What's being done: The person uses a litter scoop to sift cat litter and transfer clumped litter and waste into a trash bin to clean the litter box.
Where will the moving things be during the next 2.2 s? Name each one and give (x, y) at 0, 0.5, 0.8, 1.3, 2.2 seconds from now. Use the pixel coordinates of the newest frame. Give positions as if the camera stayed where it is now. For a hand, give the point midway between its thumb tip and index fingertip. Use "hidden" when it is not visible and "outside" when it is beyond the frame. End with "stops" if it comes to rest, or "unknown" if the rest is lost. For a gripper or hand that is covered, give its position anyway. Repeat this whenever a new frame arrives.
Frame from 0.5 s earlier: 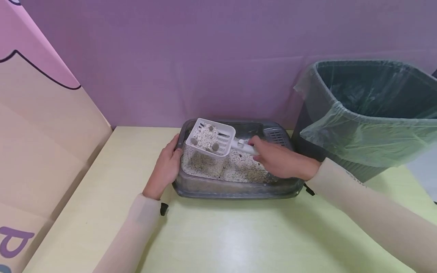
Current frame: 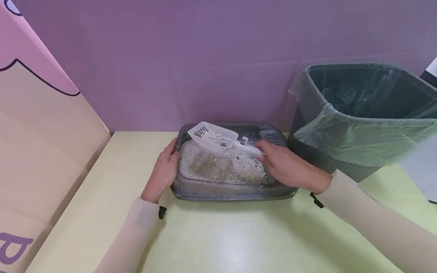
white slotted litter scoop: (223, 140) (230, 134) (234, 130) (236, 127) hidden
right hand: (262, 154) (270, 147) (275, 146) (275, 146) unknown

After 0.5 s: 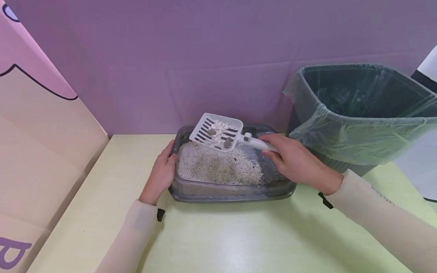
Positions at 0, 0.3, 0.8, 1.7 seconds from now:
white slotted litter scoop: (227, 135) (231, 131) (233, 128) hidden

